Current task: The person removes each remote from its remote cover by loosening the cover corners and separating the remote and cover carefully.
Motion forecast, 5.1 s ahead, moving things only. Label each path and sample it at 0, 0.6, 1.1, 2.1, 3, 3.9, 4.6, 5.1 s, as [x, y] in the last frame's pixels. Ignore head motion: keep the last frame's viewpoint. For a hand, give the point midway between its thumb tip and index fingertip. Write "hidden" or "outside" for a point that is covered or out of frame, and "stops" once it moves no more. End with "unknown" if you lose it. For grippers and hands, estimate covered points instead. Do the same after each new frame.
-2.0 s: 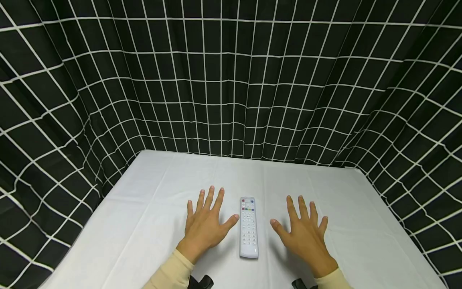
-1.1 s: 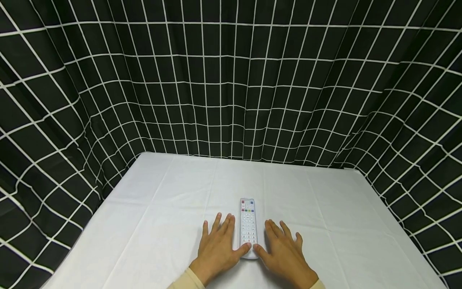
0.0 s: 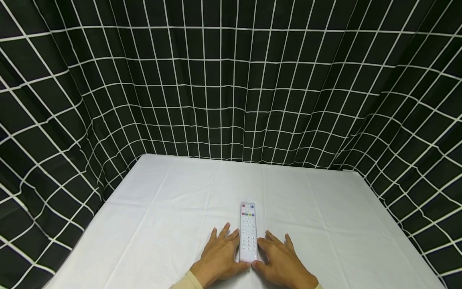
white remote control: [248, 231] [250, 226] [253, 227] [252, 221] [251, 237] [250, 247] stops
translucent silicone remote cover: [248, 231] [250, 226] [253, 227] [252, 221] [251, 237] [250, 247] stops
left hand: [249, 252] [254, 238] [255, 229] [250, 218] [250, 226] [248, 238] [247, 234] [248, 223]
right hand: [259, 254] [264, 237] [266, 229] [265, 220] [263, 230] [260, 242] [260, 236] [261, 223]

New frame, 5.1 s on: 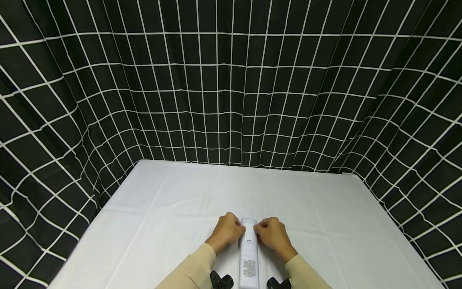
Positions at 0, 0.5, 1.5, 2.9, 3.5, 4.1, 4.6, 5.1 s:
white remote control: [249, 253] [249, 251] [251, 248] [255, 254] [254, 259] [255, 260] [251, 256] [250, 257]
translucent silicone remote cover: [249, 253] [249, 251] [251, 248] [255, 254] [254, 259] [255, 260] [251, 256] [250, 257]
left hand: [247, 229] [247, 220] [251, 214] [265, 225] [262, 232] [265, 233] [257, 223] [247, 217]
right hand: [260, 229] [259, 220] [264, 212] [269, 223] [267, 216] [269, 222] [262, 224] [262, 223]

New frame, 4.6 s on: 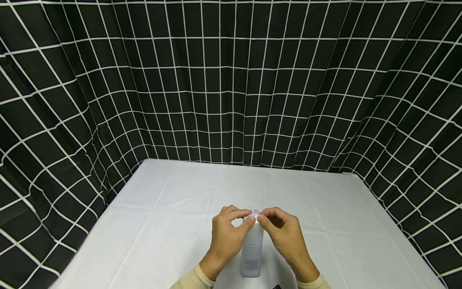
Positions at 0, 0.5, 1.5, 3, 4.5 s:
translucent silicone remote cover: [252, 247] [251, 248] [249, 249] [251, 259] [251, 249]
left hand: [258, 216] [248, 211] [247, 228] [246, 235] [257, 217]
right hand: [263, 217] [262, 216] [264, 219] [265, 221] [266, 225]

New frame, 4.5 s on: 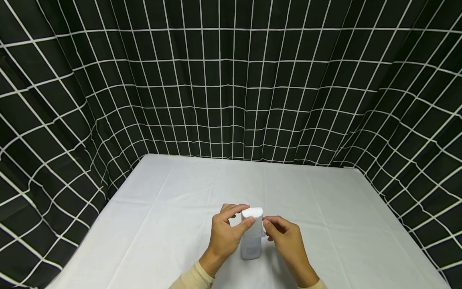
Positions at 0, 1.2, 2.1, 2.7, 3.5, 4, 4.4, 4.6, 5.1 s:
white remote control: [252, 235] [252, 236] [247, 232] [246, 233] [253, 233] [253, 233] [258, 236] [257, 237] [255, 226]
translucent silicone remote cover: [251, 244] [252, 244] [250, 244] [249, 245] [251, 243] [251, 244] [255, 245] [255, 246] [247, 220]
left hand: [258, 213] [257, 217] [247, 215] [245, 216] [248, 214] [247, 225] [253, 234] [252, 236] [245, 226]
right hand: [267, 221] [265, 223] [261, 233] [259, 230] [263, 212] [265, 212] [269, 214] stops

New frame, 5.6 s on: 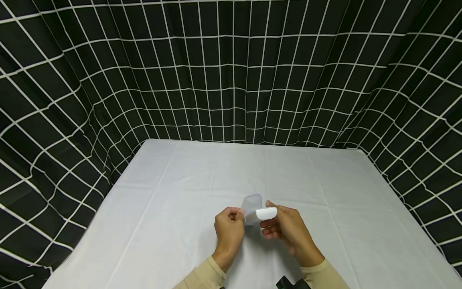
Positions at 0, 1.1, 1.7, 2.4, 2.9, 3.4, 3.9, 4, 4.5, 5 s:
white remote control: [260, 215] [256, 225] [252, 225] [255, 224] [254, 225] [252, 227] [253, 232] [253, 232] [254, 235] [255, 237]
translucent silicone remote cover: [250, 206] [251, 207] [245, 202] [247, 204] [244, 202] [241, 202] [241, 203] [241, 203] [242, 204] [247, 205]
left hand: [248, 213] [247, 207] [238, 204] [242, 203] [236, 198] [231, 194] [230, 194] [230, 194] [233, 195] [238, 198]
right hand: [268, 209] [261, 217] [258, 220] [260, 216] [260, 219] [259, 223] [259, 227] [259, 228] [260, 230] [262, 230]

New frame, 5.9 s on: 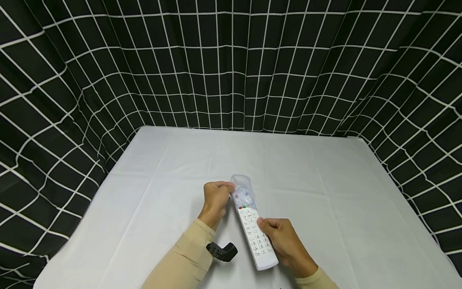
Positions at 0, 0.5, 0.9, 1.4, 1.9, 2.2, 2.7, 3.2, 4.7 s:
white remote control: [253, 228] [252, 228] [252, 229] [253, 227] [254, 227] [255, 226] [256, 229] [258, 240] [273, 198]
translucent silicone remote cover: [243, 191] [240, 189] [241, 188] [241, 185] [244, 183] [244, 181] [243, 182] [229, 169] [236, 177]
left hand: [240, 186] [236, 181] [236, 181] [237, 178] [240, 177] [241, 176] [241, 175] [231, 164] [236, 171]
right hand: [259, 222] [258, 223] [258, 223] [259, 222] [261, 223] [261, 222] [261, 224] [263, 231] [282, 194]

